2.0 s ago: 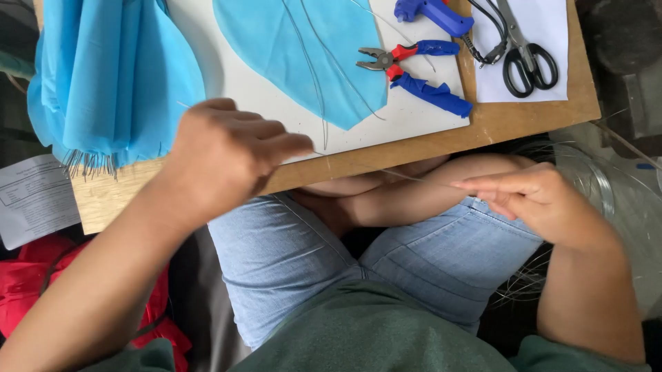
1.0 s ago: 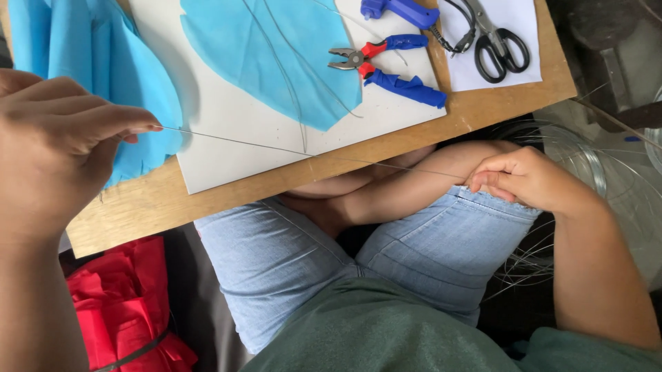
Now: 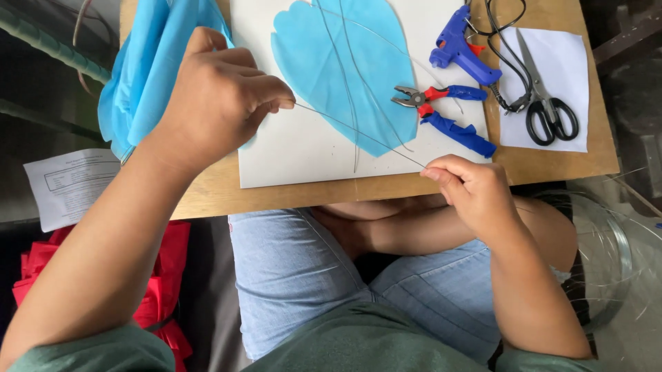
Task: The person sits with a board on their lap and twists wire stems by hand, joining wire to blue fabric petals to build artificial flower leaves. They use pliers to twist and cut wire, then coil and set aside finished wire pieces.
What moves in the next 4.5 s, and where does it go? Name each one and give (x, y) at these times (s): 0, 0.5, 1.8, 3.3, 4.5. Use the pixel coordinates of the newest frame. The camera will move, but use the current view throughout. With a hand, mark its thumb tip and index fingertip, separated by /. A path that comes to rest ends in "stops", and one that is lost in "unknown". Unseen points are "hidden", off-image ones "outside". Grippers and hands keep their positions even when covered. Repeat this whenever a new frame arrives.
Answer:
long thin silver wire: (360, 134) (351, 165) (395, 190) (376, 173) (380, 174)
left hand: (283, 92)/(284, 100) (308, 147)/(310, 154) (351, 165)/(343, 160) (341, 153)/(338, 149) (362, 167)/(355, 162)
right hand: (431, 173)/(425, 172) (369, 188)/(364, 167) (371, 185)/(360, 197) (386, 175)/(374, 185) (396, 176)/(388, 189)

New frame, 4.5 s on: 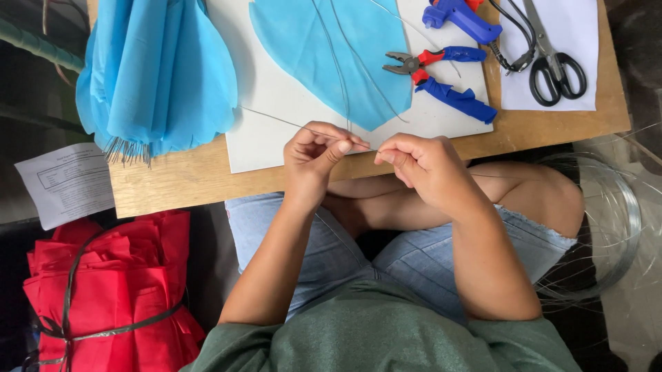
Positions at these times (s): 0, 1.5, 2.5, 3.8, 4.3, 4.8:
long thin silver wire: (370, 150) (364, 133) (351, 128) (490, 120) (500, 51) (464, 64)
left hand: (351, 144)/(343, 139) (356, 131)/(352, 128) (342, 121)/(340, 118) (272, 13)/outside outside outside
right hand: (387, 151)/(379, 166) (429, 156)/(427, 172) (433, 172)/(420, 153) (503, 129)/(494, 114) (512, 113)/(506, 103) (492, 113)/(489, 101)

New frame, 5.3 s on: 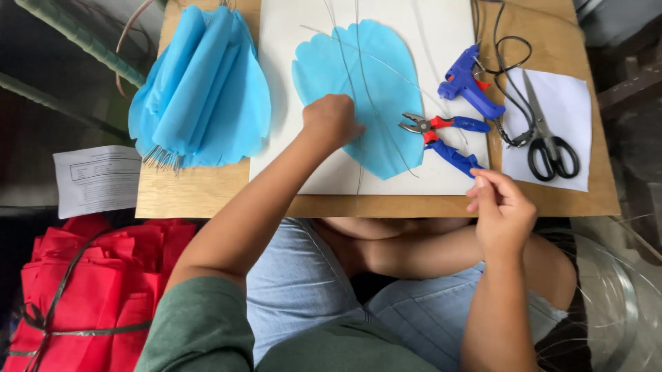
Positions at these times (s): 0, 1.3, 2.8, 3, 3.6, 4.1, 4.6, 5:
long thin silver wire: (460, 139) (618, 161) (461, 154) (461, 156) (462, 164) (464, 163) (441, 165) (459, 169)
cut piece of thin silver wire: (351, 88) (493, 77) (447, 178) (447, 181) (447, 190) (449, 188) (366, 107) (392, 167)
left hand: (359, 129)/(344, 121) (493, 88)/(505, 86) (415, 124)/(417, 130) (411, 120)/(419, 123) (404, 117)/(411, 119) (437, 160)/(437, 147) (271, 46)/(271, 41) (354, 117)/(359, 103)
right hand: (481, 180)/(475, 171) (612, 174)/(602, 174) (453, 190)/(447, 166) (454, 191)/(444, 169) (455, 195)/(447, 182) (454, 191)/(447, 176) (493, 207)/(481, 204) (494, 197)/(489, 189)

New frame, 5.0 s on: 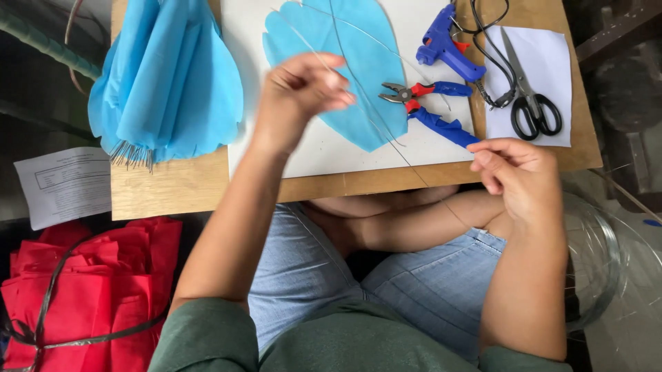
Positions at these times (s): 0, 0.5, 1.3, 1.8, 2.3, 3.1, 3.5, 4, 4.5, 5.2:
long thin silver wire: (445, 129) (429, 179) (412, 167) (402, 168) (407, 181) (397, 183) (394, 180) (392, 181) (389, 178) (387, 179)
cut piece of thin silver wire: (378, 129) (422, 164) (410, 175) (405, 178) (412, 188) (406, 195) (403, 192) (400, 194) stops
left hand: (335, 75)/(339, 61) (394, 117)/(392, 98) (346, 92)/(361, 83) (340, 90)/(352, 81) (339, 111)/(350, 97) (339, 123)/(347, 112) (336, 125)/(345, 111) (336, 124)/(343, 108) (337, 124)/(346, 113) (342, 128)/(348, 116)
right hand: (480, 154)/(475, 147) (452, 193)/(437, 203) (439, 203)/(429, 209) (430, 204)/(420, 210) (452, 221)/(439, 225) (442, 230)/(430, 233) (441, 226)/(427, 220) (442, 229)/(426, 224) (435, 223)/(422, 206) (417, 214)/(408, 201)

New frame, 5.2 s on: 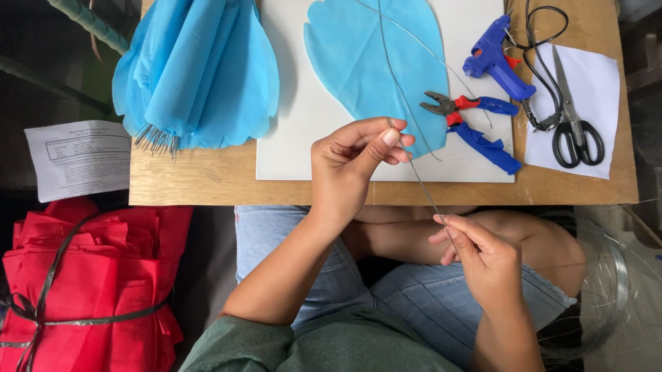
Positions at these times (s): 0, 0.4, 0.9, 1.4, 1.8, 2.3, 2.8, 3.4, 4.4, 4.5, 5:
long thin silver wire: (427, 194) (427, 195) (429, 195) (430, 186) (434, 182) (432, 176) (451, 183) (469, 176) (464, 182) (466, 183) (480, 185)
cut piece of thin silver wire: (437, 211) (436, 212) (438, 213) (442, 205) (453, 207) (455, 202) (466, 204) (476, 194) (461, 176) (463, 177) (479, 181)
left hand: (393, 137)/(399, 124) (394, 137)/(400, 124) (396, 139)/(400, 124) (396, 137)/(400, 127) (410, 146)/(413, 138) (411, 148)/(415, 139) (420, 148)/(422, 119) (469, 189)/(470, 182) (454, 171)/(454, 162) (456, 172)/(457, 165) (470, 203)/(474, 187)
right hand: (450, 232)/(441, 217) (450, 231)/(440, 217) (449, 233)/(443, 218) (443, 203)/(434, 190) (434, 188)/(430, 181) (426, 179)/(429, 174) (442, 177)/(442, 170) (460, 155)/(464, 151) (476, 199)/(471, 189) (478, 196)/(470, 189) (488, 188)/(485, 178)

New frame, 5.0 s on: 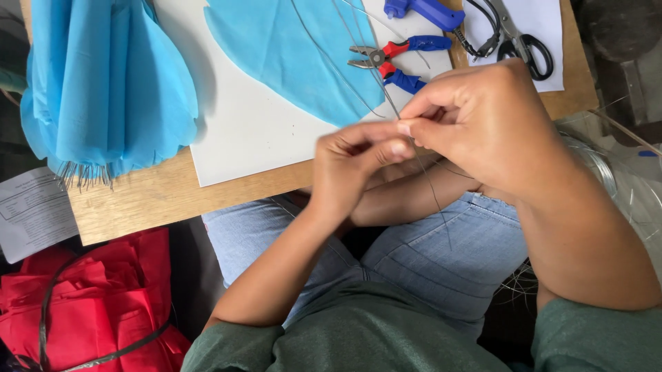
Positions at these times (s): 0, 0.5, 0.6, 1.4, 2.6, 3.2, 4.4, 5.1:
long thin silver wire: (403, 126) (408, 127) (403, 126) (407, 125) (409, 125) (424, 126) (436, 132) (425, 144)
cut piece of thin silver wire: (401, 122) (401, 113) (395, 118) (386, 105) (377, 107) (385, 103) (397, 101) (352, 119)
left hand: (403, 148)/(404, 129) (416, 146)/(418, 139) (412, 144)/(413, 136) (398, 122)/(398, 111) (429, 145)/(427, 138) (435, 140)/(433, 133) (464, 166)/(462, 158) (464, 165)/(457, 161)
right hand: (408, 128)/(401, 118) (414, 114)/(404, 110) (413, 119)/(406, 104) (427, 140)/(422, 134) (471, 142)/(467, 131) (466, 153)/(461, 144) (468, 148)/(461, 141) (502, 171)/(504, 149)

